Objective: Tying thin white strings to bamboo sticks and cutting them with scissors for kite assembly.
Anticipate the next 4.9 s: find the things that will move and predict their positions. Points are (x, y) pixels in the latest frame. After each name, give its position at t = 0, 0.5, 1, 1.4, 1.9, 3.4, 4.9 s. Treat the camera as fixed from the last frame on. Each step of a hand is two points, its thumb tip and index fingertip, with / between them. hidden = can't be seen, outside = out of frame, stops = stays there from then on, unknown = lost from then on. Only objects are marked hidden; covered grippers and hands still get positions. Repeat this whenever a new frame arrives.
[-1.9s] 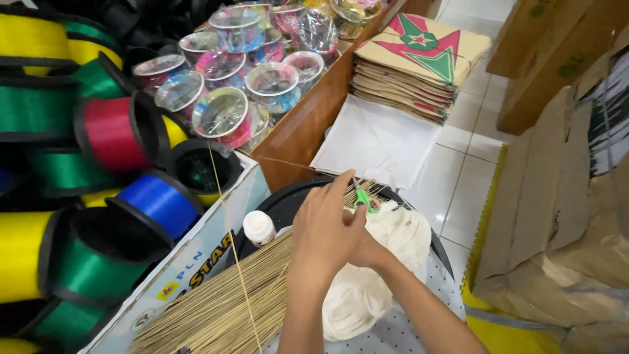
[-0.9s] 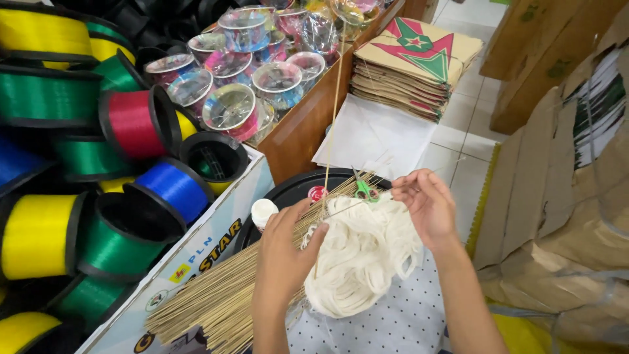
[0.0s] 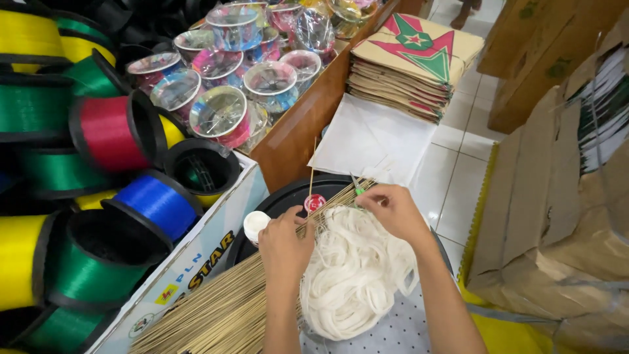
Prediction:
single thin white string: hidden hidden (346, 176) (350, 167) (334, 156) (359, 127) (328, 160)
left hand: (309, 225)/(303, 211) (356, 208)/(346, 185) (333, 178)/(335, 186) (328, 170)/(335, 170) (326, 158)/(333, 161) (304, 151)/(310, 152) (302, 154)/(297, 131)
right hand: (358, 202)/(354, 201) (353, 193)/(349, 200) (353, 176)/(355, 185) (369, 151)/(370, 154) (331, 164)/(320, 158) (427, 107)/(414, 105) (350, 155)/(344, 154)

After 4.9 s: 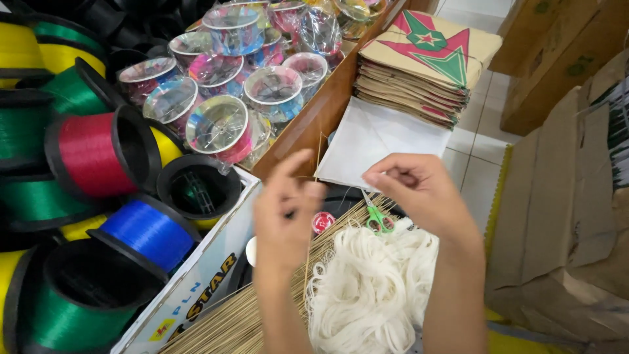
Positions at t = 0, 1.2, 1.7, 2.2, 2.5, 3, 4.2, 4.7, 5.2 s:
single thin white string: (344, 189) (304, 190) (346, 197) (330, 205) (292, 218) (293, 229) (332, 220) (275, 226) (342, 216)
left hand: (315, 184)/(308, 155) (194, 211)/(207, 222) (327, 197)/(329, 183) (265, 193)/(284, 231) (198, 212)/(237, 243) (226, 234)/(251, 251) (292, 181)/(288, 235) (176, 215)/(214, 253) (313, 202)/(312, 177)
right hand: (368, 182)/(362, 181) (387, 178)/(382, 177) (366, 194)/(362, 196) (374, 202)/(372, 208) (389, 202)/(387, 210) (395, 206)/(393, 217) (367, 215)/(363, 225) (374, 229)/(374, 237) (372, 220)/(372, 230)

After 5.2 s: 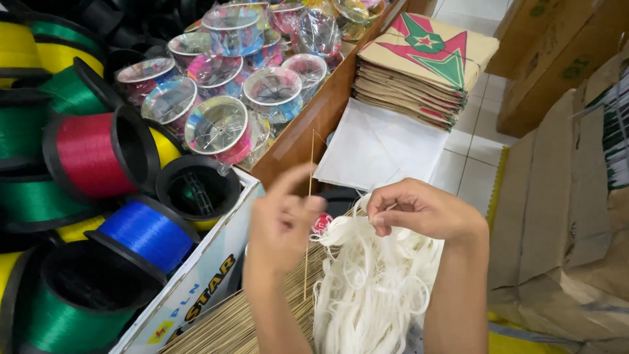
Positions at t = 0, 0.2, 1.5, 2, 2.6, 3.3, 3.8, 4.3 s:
bundle of white string: (371, 278) (374, 281) (363, 298) (366, 290) (367, 278) (374, 272) (378, 269) (377, 277)
single thin white string: (344, 215) (379, 209) (301, 237) (289, 222) (350, 197) (373, 218) (387, 205) (377, 185)
left hand: (315, 201)/(314, 176) (376, 209)/(353, 233) (258, 210)/(275, 259) (237, 182)/(253, 232) (362, 214)/(349, 208) (371, 250)/(370, 246) (365, 268)/(367, 265) (337, 202)/(346, 206)
right hand: (374, 219)/(373, 230) (376, 212)/(373, 223) (324, 256)/(306, 240) (342, 246)/(343, 253) (358, 191)/(350, 194) (377, 179)/(367, 180) (443, 152)/(437, 151) (424, 140)/(418, 140)

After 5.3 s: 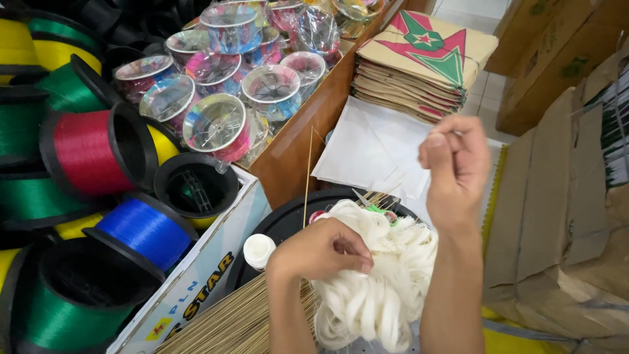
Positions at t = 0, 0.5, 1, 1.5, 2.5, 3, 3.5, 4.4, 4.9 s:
bundle of white string: (374, 275) (375, 267) (367, 268) (372, 258) (365, 260) (371, 265) (375, 275) (373, 280) (373, 280)
single thin white string: (398, 202) (380, 201) (351, 209) (363, 199) (349, 181) (361, 180) (375, 179) (480, 221) (422, 190)
left hand: (369, 267)/(372, 263) (352, 239)/(361, 243) (348, 227)/(356, 229) (347, 210)/(356, 221) (355, 187)/(335, 209) (354, 188)/(341, 210) (358, 185)/(340, 184) (207, 302)/(228, 268) (361, 231)/(393, 207)
right hand: (438, 133)/(434, 130) (406, 184)/(386, 165) (357, 206)/(377, 219) (365, 181)/(408, 192) (351, 171)/(386, 188) (360, 166)/(382, 190) (438, 137)/(438, 155) outside/(623, 191) (464, 150)/(450, 169)

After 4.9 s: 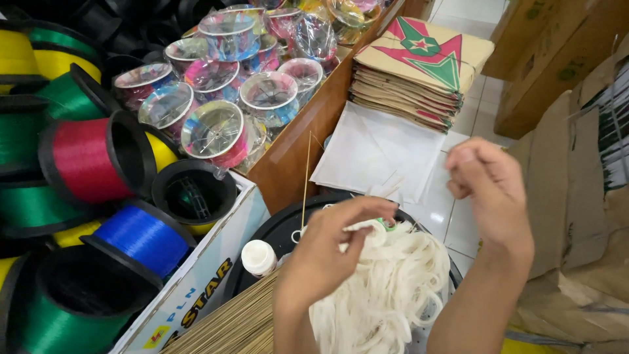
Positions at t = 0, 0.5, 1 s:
single thin white string: (423, 192) (373, 191) (379, 188)
left hand: (362, 233)/(393, 209) (354, 197)/(347, 176) (354, 239)/(361, 235)
right hand: (464, 152)/(450, 171) (388, 199)/(373, 160) (382, 196)/(375, 145)

